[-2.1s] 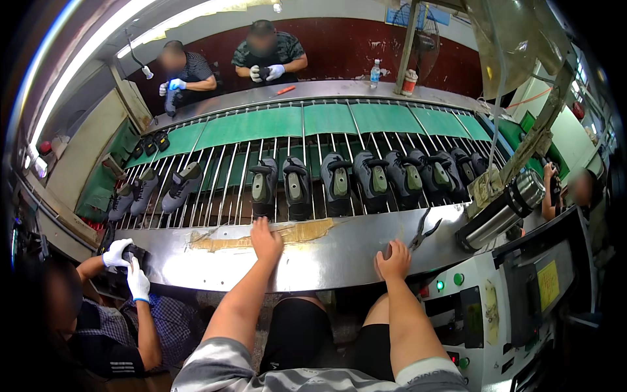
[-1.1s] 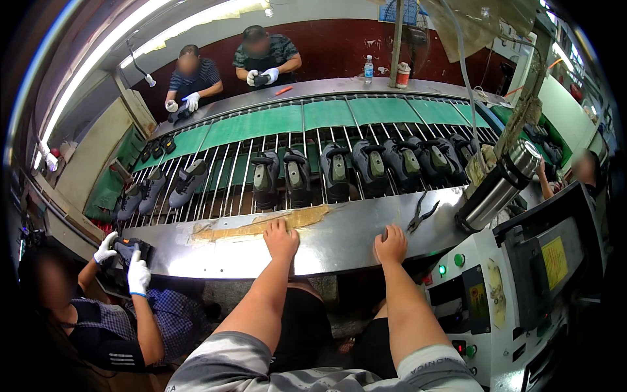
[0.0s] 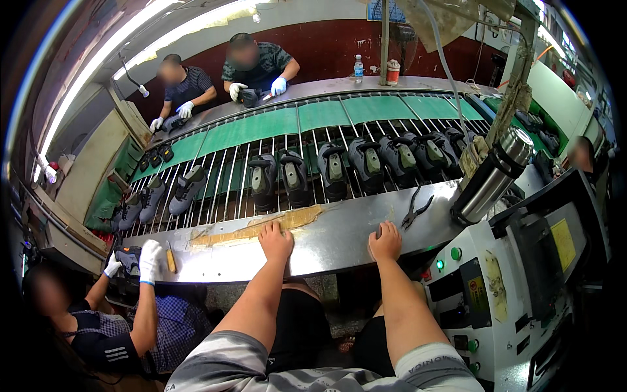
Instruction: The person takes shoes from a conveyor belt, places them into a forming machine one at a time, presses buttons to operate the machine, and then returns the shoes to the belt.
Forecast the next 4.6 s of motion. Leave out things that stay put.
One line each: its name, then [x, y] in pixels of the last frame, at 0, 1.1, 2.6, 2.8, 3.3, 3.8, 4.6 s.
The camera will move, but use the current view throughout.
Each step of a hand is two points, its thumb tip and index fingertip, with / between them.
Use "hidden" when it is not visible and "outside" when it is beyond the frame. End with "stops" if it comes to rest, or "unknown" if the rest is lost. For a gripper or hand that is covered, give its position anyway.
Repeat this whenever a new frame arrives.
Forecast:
grey shoe on green last: hidden [537, 252] [209, 207] [222, 184] [237, 188] stops
grey shoe on green last: hidden hidden [109, 259] [109, 259] [109, 259] [109, 259] [172, 209]
left hand: [286, 231]/[278, 223] [297, 227]/[288, 220] [195, 224]/[202, 217] [220, 191]/[214, 185] [245, 215]/[231, 203] [204, 213]/[196, 199] [205, 201]/[198, 198]
right hand: [376, 233]/[383, 224] [568, 239]/[577, 254] [295, 241]/[299, 233] [285, 216]/[291, 214] [286, 214]/[290, 213] [286, 217]/[289, 215] [281, 217]/[285, 215]

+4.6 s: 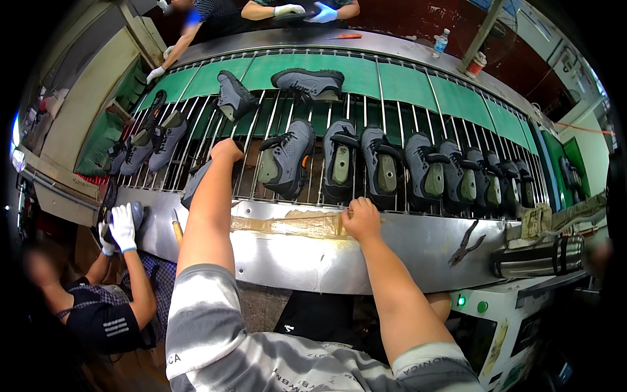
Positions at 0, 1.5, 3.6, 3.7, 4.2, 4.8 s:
grey shoe on green last: [201, 179] outside outside outside hidden hidden
left hand: [242, 159]/[231, 151] [418, 335]/[418, 334] [427, 365]/[426, 366] [427, 356]/[425, 358] [305, 232]/[318, 232] [326, 109]/[327, 113]
right hand: [347, 211]/[352, 211] outside outside outside [384, 233]/[388, 231] [373, 219]/[377, 221]

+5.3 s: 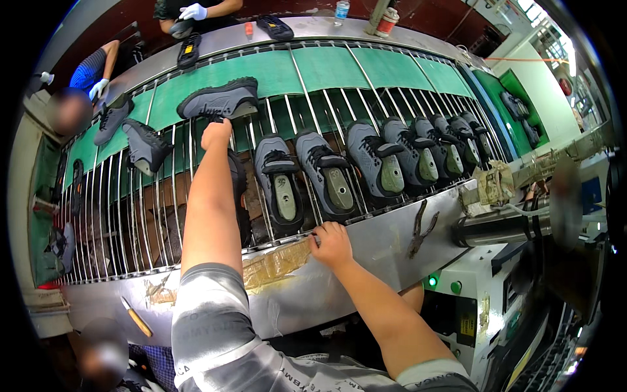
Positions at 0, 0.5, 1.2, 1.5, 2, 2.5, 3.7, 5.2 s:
grey shoe on green last: [219, 101] [215, 111] outside outside [496, 342] [520, 289] [526, 302] hidden
left hand: [226, 121]/[219, 131] [195, 99]/[204, 106] outside outside [361, 292]/[351, 292] [329, 284]/[321, 289] [442, 276]/[440, 273] [354, 282]/[347, 280]
right hand: [312, 236]/[317, 232] [309, 235]/[314, 226] [314, 275]/[290, 275] [387, 383]/[358, 391] [491, 351]/[501, 327] [531, 279]/[538, 281] [472, 360]/[479, 357] [471, 358]/[476, 355]

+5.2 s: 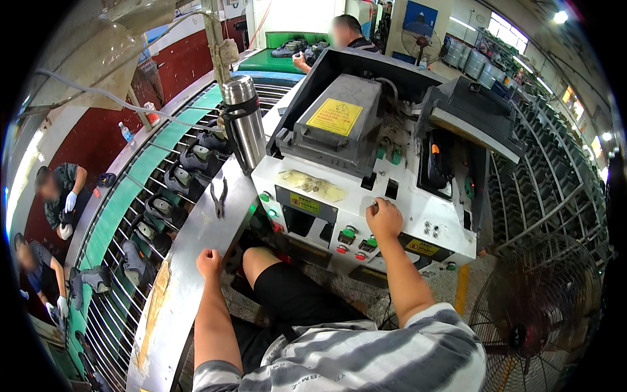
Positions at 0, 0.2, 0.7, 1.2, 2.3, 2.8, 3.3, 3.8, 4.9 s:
grey shoe on green last: [437, 162] [437, 162] [437, 162] [437, 162] [457, 155] [407, 183] [147, 301] [128, 281] [129, 274]
left hand: [213, 251]/[212, 255] [214, 252]/[214, 256] [212, 255]/[212, 260] [211, 257]/[211, 260] [211, 257]/[211, 259] [261, 260]/[245, 243] [152, 330]/[148, 317] [129, 283]/[118, 282] [102, 276]/[103, 275]
right hand: [373, 209]/[376, 202] [374, 211]/[378, 205] [373, 210]/[377, 204] [375, 210]/[378, 203] [446, 165]/[473, 165] [401, 203]/[397, 196] [215, 289]/[203, 273] [175, 277]/[175, 272] [165, 285]/[166, 282]

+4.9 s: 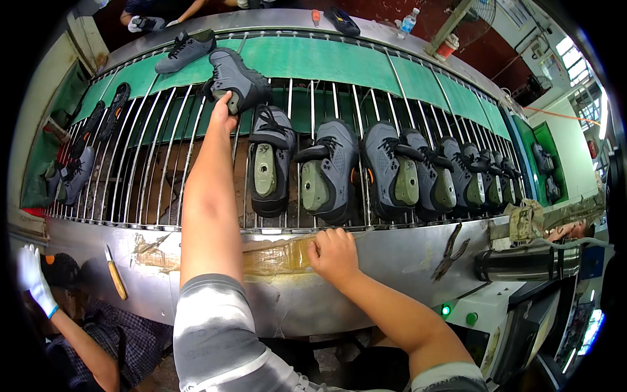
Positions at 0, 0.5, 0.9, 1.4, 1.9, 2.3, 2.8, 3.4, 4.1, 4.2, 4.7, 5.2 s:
grey shoe on green last: hidden hidden hidden [525, 330] [525, 330] [525, 330] [525, 330] [525, 330] [521, 315] [525, 321] [530, 342] [355, 363]
grey shoe on green last: [238, 81] [189, 156] [219, 358] outside outside outside outside outside hidden hidden hidden hidden
left hand: [230, 90]/[232, 89] [168, 180]/[170, 177] [209, 390]/[201, 358] outside [411, 363]/[411, 363] [414, 360]/[413, 361] outside [408, 311]/[405, 308] [310, 288]/[307, 289] [314, 287]/[311, 288] [328, 299]/[327, 296] [279, 385]/[298, 336]
right hand: [313, 245]/[320, 247] [311, 240]/[317, 243] [289, 307]/[287, 289] outside outside [503, 391]/outside outside [441, 391]/[441, 391] [532, 311]/[533, 329] [534, 318]/[533, 337] [522, 339]/[520, 341] [393, 357]/[392, 337]

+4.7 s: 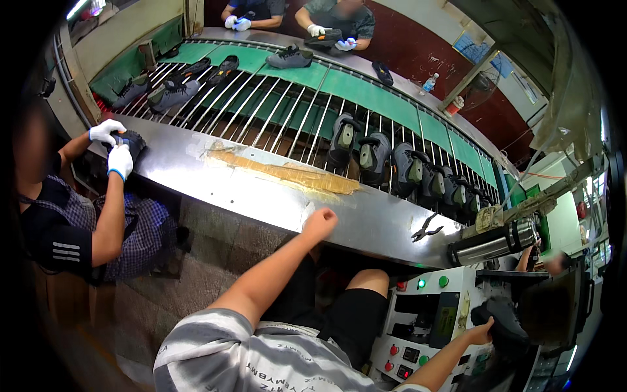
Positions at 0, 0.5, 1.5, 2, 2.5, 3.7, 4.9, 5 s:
grey shoe on green last: [503, 323] [360, 196] [316, 134] [321, 128] [323, 134] stops
left hand: [335, 218]/[334, 219] [311, 200]/[327, 187] [315, 150]/[297, 134] [319, 152]/[302, 131] [329, 192]/[322, 174] [324, 189]/[319, 173] [318, 181]/[314, 170] [319, 180]/[316, 169]
right hand: [493, 316]/[492, 325] [381, 229]/[381, 216] [378, 220]/[381, 223] [374, 219]/[377, 222] [373, 218]/[376, 220] [368, 216]/[372, 219] [380, 252]/[382, 256] [408, 302]/[411, 302]

